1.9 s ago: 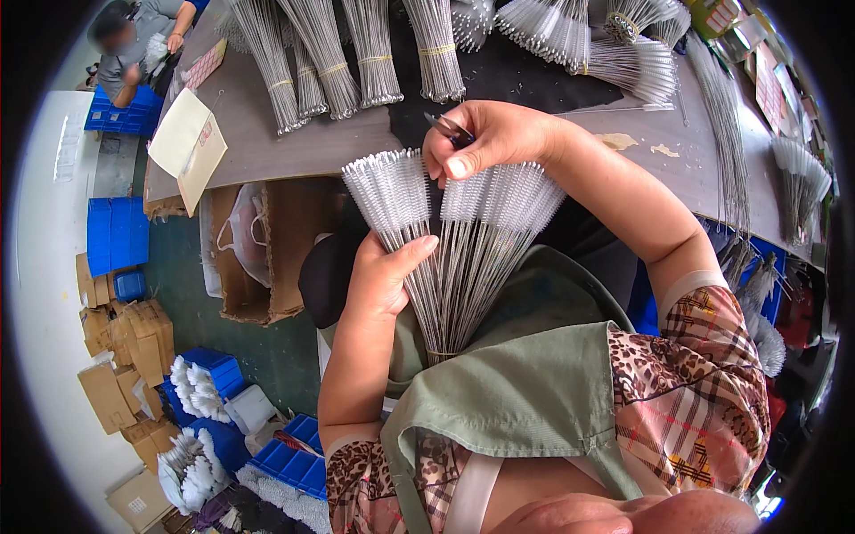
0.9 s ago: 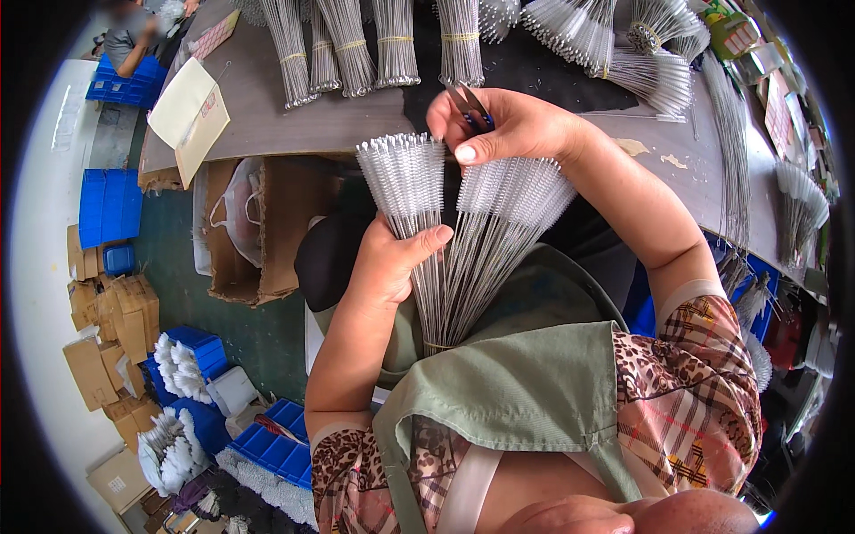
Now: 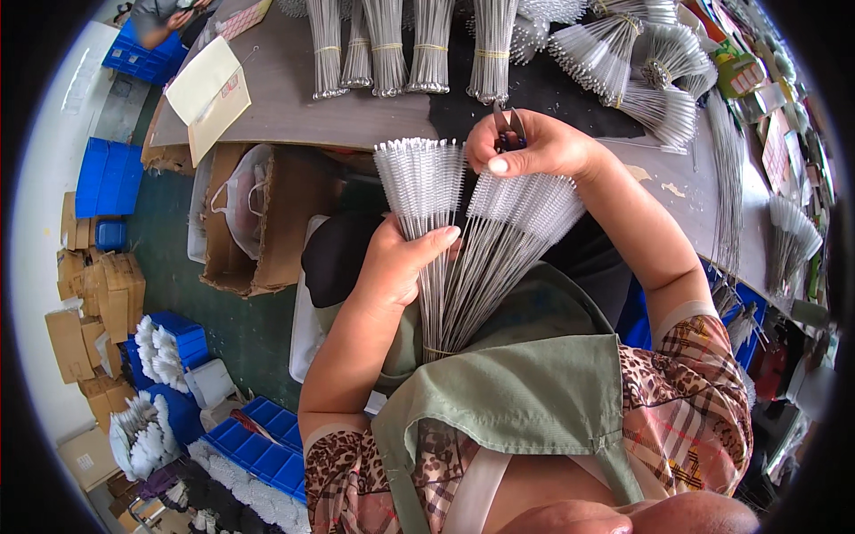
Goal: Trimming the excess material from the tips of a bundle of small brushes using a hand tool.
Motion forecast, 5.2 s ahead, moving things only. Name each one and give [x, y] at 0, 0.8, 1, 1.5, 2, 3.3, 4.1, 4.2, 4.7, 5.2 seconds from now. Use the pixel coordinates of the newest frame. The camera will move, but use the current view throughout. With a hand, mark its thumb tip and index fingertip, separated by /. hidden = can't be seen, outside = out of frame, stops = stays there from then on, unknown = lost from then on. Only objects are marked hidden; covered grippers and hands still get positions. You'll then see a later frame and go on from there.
blue-handled thread snips: [509, 129] [472, 108] [478, 111] [478, 113] [472, 114] [474, 119] [488, 123] stops
right hand: [488, 167]/[484, 166] [463, 166]/[462, 148] [471, 163]/[463, 148] [469, 167]/[458, 152] [463, 164]/[458, 151] [465, 170]/[469, 152] [471, 167]/[460, 152] [468, 166]/[462, 150] [467, 166]/[468, 151] [472, 154]/[464, 145]

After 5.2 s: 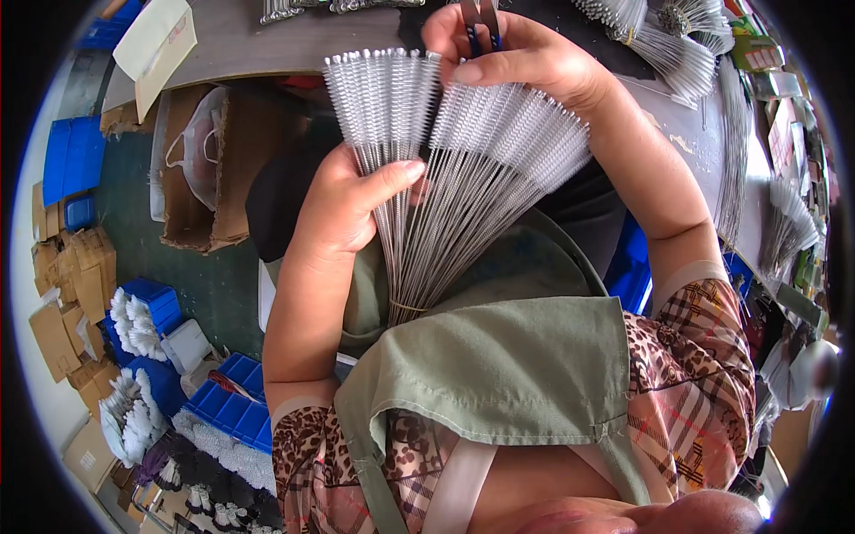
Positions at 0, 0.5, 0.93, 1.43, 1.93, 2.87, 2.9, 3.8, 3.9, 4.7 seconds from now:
banded bundle of white-bristled wire brushes: [438, 176] [442, 180] [444, 189] [450, 206] [442, 209] [443, 212] [444, 210] [441, 204] [442, 202] [453, 208]
blue-handled thread snips: [482, 27] [491, 27] [505, 36] [485, 46] [491, 52] [443, 42] [444, 40] [432, 42] [434, 40] [458, 36]
left hand: [414, 165]/[414, 147] [427, 171]/[417, 145] [427, 177]/[411, 159] [427, 187]/[417, 165] [413, 191]/[401, 166] [409, 186]/[405, 168] [411, 185]/[407, 167] [411, 181]/[407, 160] [407, 179]/[406, 163] [420, 177]/[419, 172]
right hand: [463, 63]/[450, 55] [456, 76]/[448, 67] [490, 84]/[463, 80] [452, 110]/[427, 83] [457, 119]/[432, 99] [429, 111]/[422, 87] [431, 108]/[427, 87] [420, 104]/[415, 82] [424, 106]/[415, 84] [441, 93]/[422, 84]

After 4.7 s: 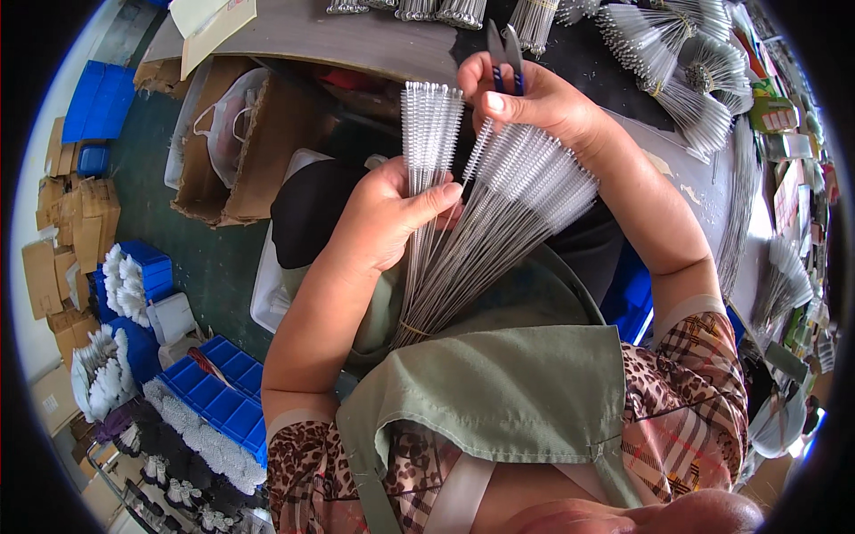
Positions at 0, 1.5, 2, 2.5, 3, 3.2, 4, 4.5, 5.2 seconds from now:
banded bundle of white-bristled wire brushes: [474, 216] [470, 211] [471, 212] [476, 211] [477, 210] [482, 211] [484, 214] [474, 221] [499, 205]
blue-handled thread snips: [506, 61] [494, 56] [499, 62] [528, 73] [497, 73] [504, 70] [506, 76] [516, 87] [507, 72]
left hand: [448, 183]/[446, 180] [440, 188]/[437, 175] [444, 192]/[442, 178] [450, 196]/[443, 183] [436, 197]/[441, 175] [435, 197]/[435, 180] [441, 184]/[440, 175] [433, 186]/[433, 180] [407, 165]/[436, 168]
right hand: [485, 108]/[465, 98] [471, 117]/[468, 95] [478, 113]/[479, 105] [505, 110]/[499, 114] [488, 126]/[467, 97] [504, 97]/[475, 107] [495, 122]/[482, 113] [508, 133]/[479, 121] [490, 123]/[445, 93]

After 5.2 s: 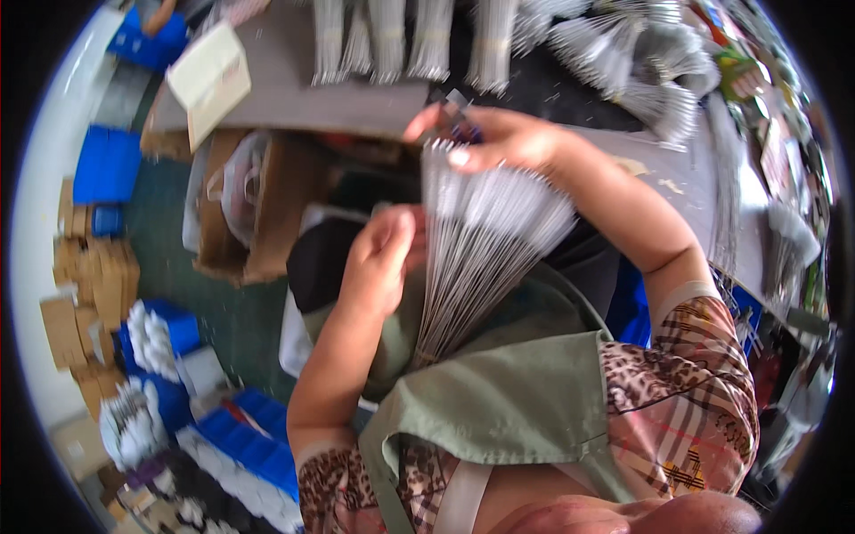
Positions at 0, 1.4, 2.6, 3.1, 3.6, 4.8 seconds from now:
banded bundle of white-bristled wire brushes: [474, 238] [342, 354] hidden hidden hidden hidden
blue-handled thread snips: [461, 120] [589, 65] [528, 19] [512, 7] [509, 20] outside
banded bundle of white-bristled wire brushes: [493, 33] [493, 33] [493, 33] [488, 0] [491, 10] outside
left hand: [396, 215]/[424, 212] [342, 340]/[339, 342] [246, 222]/[234, 213] [429, 183]/[426, 162] [420, 148]/[416, 133] [516, 29]/outside
right hand: [451, 171]/[416, 148] [556, 60]/[550, 65] [496, 21]/[525, 10] [473, 11]/outside [472, 25]/[480, 9] outside

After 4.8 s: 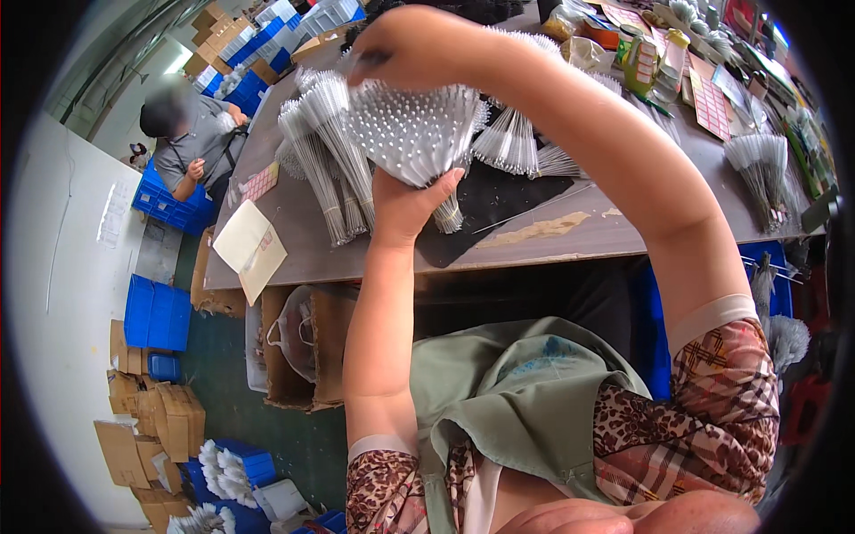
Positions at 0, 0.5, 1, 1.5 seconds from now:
blue-handled thread snips: [371, 59] [445, 183] [502, 298] [499, 307]
banded bundle of white-bristled wire brushes: [417, 147] [395, 167] [444, 314] [454, 324]
left hand: [460, 174]/[431, 132] [444, 167]/[408, 147] [477, 322]/[471, 296] [470, 322]/[470, 311]
right hand: [357, 78]/[373, 67] [323, 85]/[353, 81] [477, 353]/[451, 285] [479, 353]/[460, 296]

